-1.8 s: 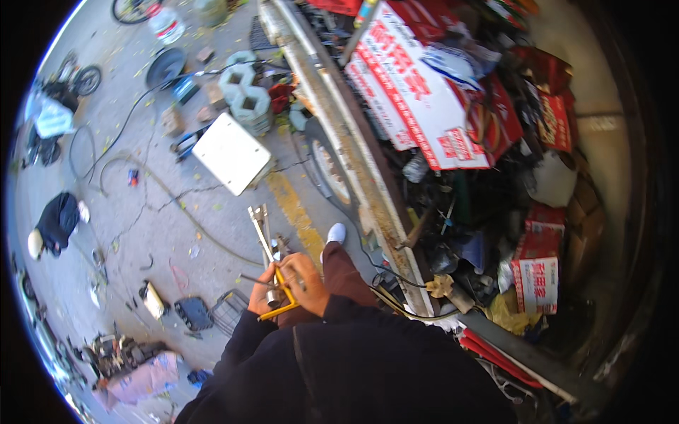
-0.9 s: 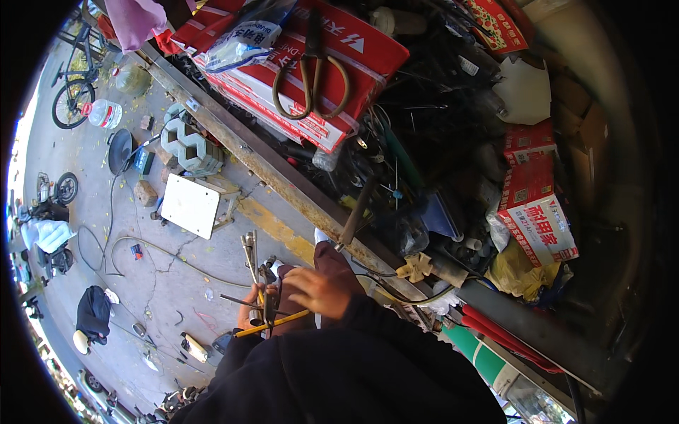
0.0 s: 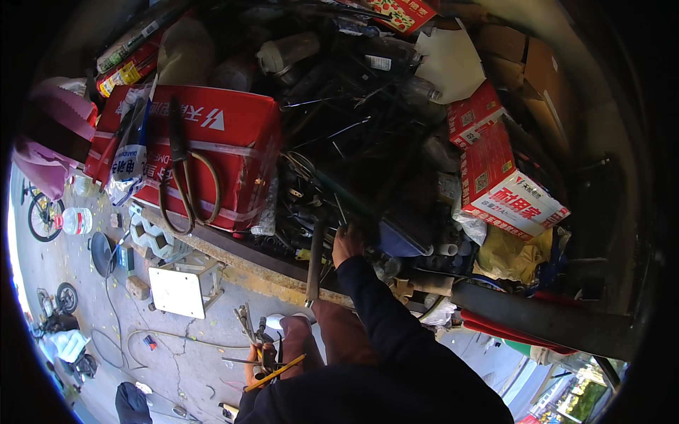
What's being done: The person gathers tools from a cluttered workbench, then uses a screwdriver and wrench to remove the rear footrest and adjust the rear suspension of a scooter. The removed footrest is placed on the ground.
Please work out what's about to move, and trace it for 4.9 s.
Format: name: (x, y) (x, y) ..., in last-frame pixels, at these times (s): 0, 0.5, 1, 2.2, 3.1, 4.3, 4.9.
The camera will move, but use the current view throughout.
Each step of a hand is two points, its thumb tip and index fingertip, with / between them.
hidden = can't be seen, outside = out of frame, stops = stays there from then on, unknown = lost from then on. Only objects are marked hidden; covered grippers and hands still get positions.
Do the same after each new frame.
bunch of T-handle socket wrenches: (258, 343) (256, 342) (256, 342) (263, 341) (267, 342) (239, 386) (233, 387)
left hand: (250, 345)/(256, 347) (248, 341)/(256, 343) (249, 342)/(255, 345) (255, 341)/(264, 343) (260, 343)/(266, 345) (232, 382)/(236, 383) (227, 387)/(231, 387)
right hand: (340, 235)/(344, 228) (327, 247)/(331, 243) (326, 238)/(329, 241) (326, 235)/(329, 235) (325, 235)/(331, 240) (430, 233)/(429, 220) (436, 251)/(435, 239)

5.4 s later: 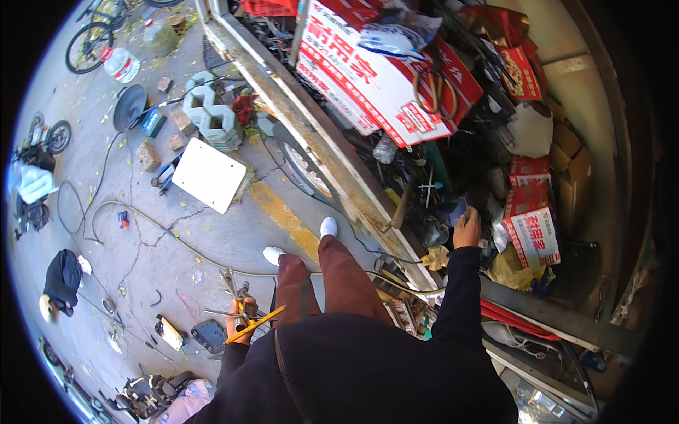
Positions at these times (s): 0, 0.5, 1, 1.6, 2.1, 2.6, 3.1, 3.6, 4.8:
bunch of T-handle socket wrenches: (240, 303) (225, 334) (228, 332) (225, 324) (227, 332) (228, 334) (243, 359) (228, 360) (177, 360)
small metal hex key: hidden hidden (295, 246) (276, 245) (308, 226) (319, 223) (238, 219) (161, 195) (89, 248)
left hand: (231, 299)/(238, 300) (220, 334)/(226, 334) (227, 329)/(233, 327) (233, 320)/(238, 320) (230, 336)/(233, 331) (223, 335)/(227, 331) (236, 358)/(238, 356) (226, 364)/(222, 363) (178, 364)/(174, 363)
right hand: (463, 215)/(468, 207) (380, 211)/(380, 208) (292, 249)/(291, 245) (272, 248)/(273, 244) (303, 227)/(303, 225) (317, 226)/(319, 226) (234, 222)/(238, 220) (159, 199)/(163, 196) (90, 252)/(92, 248)

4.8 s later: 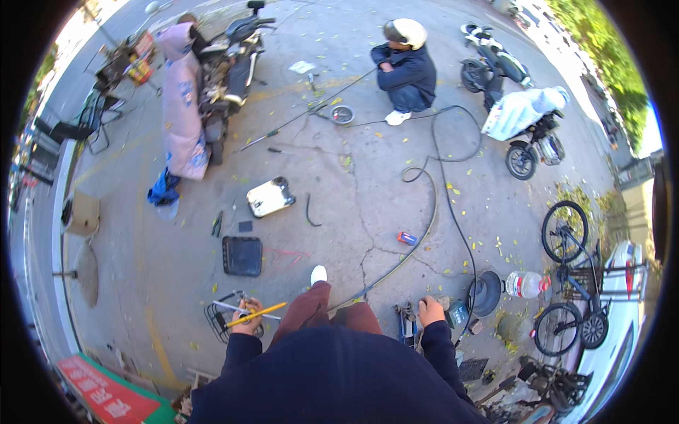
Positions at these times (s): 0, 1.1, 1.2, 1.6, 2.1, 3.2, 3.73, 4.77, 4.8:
bunch of T-handle socket wrenches: (246, 308) (420, 118) (439, 110) (477, 90) (482, 66) (461, 18) (445, 12) (442, 57) (443, 59)
small metal hex key: (423, 302) (474, 213) (479, 207) (497, 174) (510, 144) (483, 58) (449, 22) hidden hidden
left hand: (240, 299)/(243, 300) (402, 123)/(405, 125) (427, 114)/(429, 118) (476, 97)/(476, 99) (476, 71)/(478, 73) (455, 24)/(456, 27) (445, 22)/(445, 24) (432, 62)/(430, 62) (433, 64)/(431, 63)
right hand: (421, 301)/(421, 302) (474, 210)/(472, 213) (480, 205)/(477, 208) (496, 191)/(493, 194) (510, 142)/(508, 145) (487, 58)/(486, 60) (452, 22)/(450, 25) (433, 48)/(431, 48) (434, 47)/(432, 48)

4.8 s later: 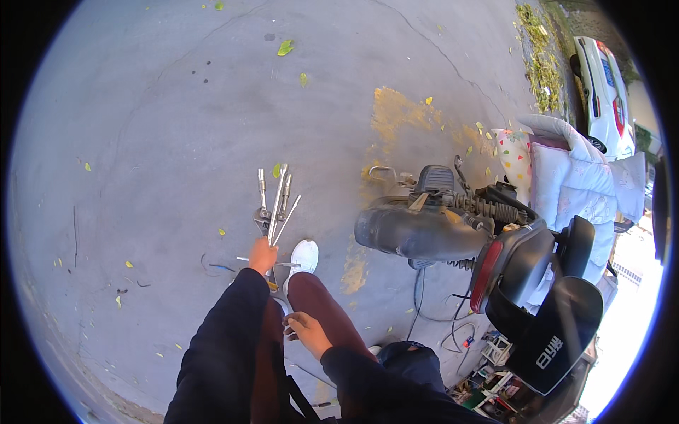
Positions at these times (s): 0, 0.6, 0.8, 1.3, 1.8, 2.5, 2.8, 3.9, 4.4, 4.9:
bunch of T-handle socket wrenches: (273, 220) (292, 183) (286, 192) stops
left hand: (276, 248)/(268, 245) (282, 218)/(279, 207) (270, 255)/(264, 239) (247, 408)/(239, 394) outside (423, 378)/(419, 367) (442, 357)/(435, 344) (526, 332)/(521, 327) (535, 337)/(532, 335) (511, 379)/(509, 376)
right hand: (290, 322)/(285, 321) (293, 315)/(287, 316) (292, 318)/(288, 317) (276, 321)/(267, 301) outside/(108, 418) outside outside (480, 403)/(480, 399) (493, 400)/(491, 397) (482, 405)/(481, 403)

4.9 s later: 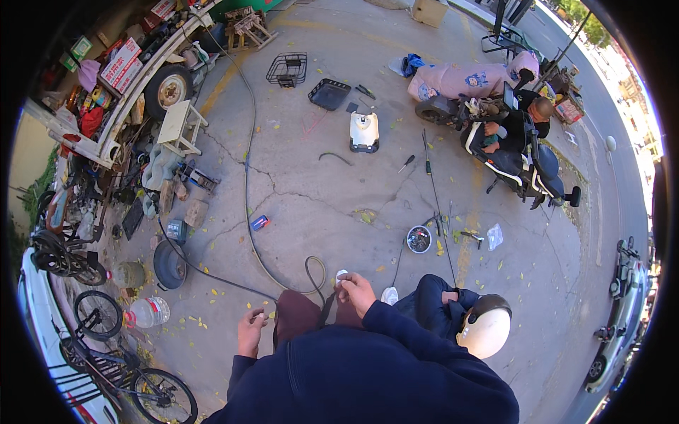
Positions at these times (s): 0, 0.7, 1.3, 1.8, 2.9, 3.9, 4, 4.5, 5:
black-handled screwdriver: (407, 162) (407, 162) (407, 162) (407, 162) (405, 156) (266, 279) (259, 286) (276, 360) outside
left hand: (262, 314)/(263, 309) (207, 170)/(210, 171) (254, 145)/(255, 145) (361, 158)/(363, 164) (365, 136)/(368, 142) (401, 206)/(398, 213) (401, 235)/(398, 241) (423, 348)/(419, 348) (436, 414)/(443, 407)
right hand: (344, 282)/(339, 279) (307, 154)/(304, 155) (373, 186)/(371, 188) (402, 181)/(401, 184) (393, 162)/(399, 162) (259, 285)/(264, 285) (253, 287)/(256, 288) (271, 350)/(269, 349) (304, 418)/(303, 414)

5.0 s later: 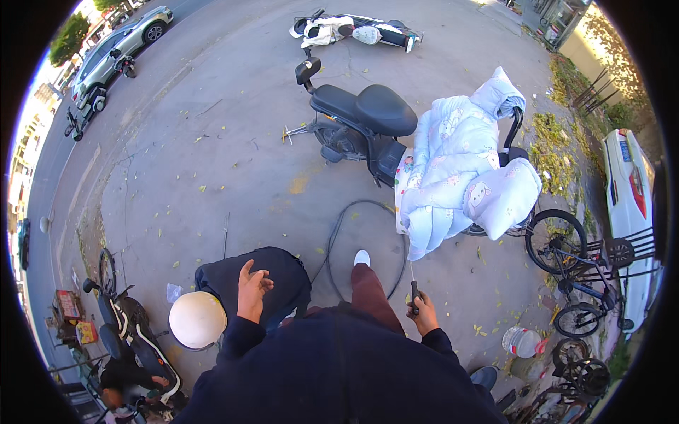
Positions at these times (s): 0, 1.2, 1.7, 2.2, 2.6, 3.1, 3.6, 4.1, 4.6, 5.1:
black-handled screwdriver: (414, 288) (314, 144) (299, 149) (310, 169) (316, 171) stops
left hand: (260, 272)/(253, 261) (255, 74)/(259, 75) (286, 69)/(293, 71) (311, 55)/(318, 57) (309, 74)/(316, 74) (315, 72)/(323, 71) (326, 64)/(335, 63) (325, 49)/(332, 46) (313, 167)/(315, 172) (324, 177)/(324, 182)
right hand: (417, 299)/(418, 293) (314, 156)/(316, 159) (285, 156)/(288, 162) (304, 175)/(305, 179) (311, 180)/(316, 183) (311, 179)/(316, 180) (317, 181)/(317, 180) (315, 186)/(323, 180) (316, 185)/(321, 182) (313, 187)/(319, 187)

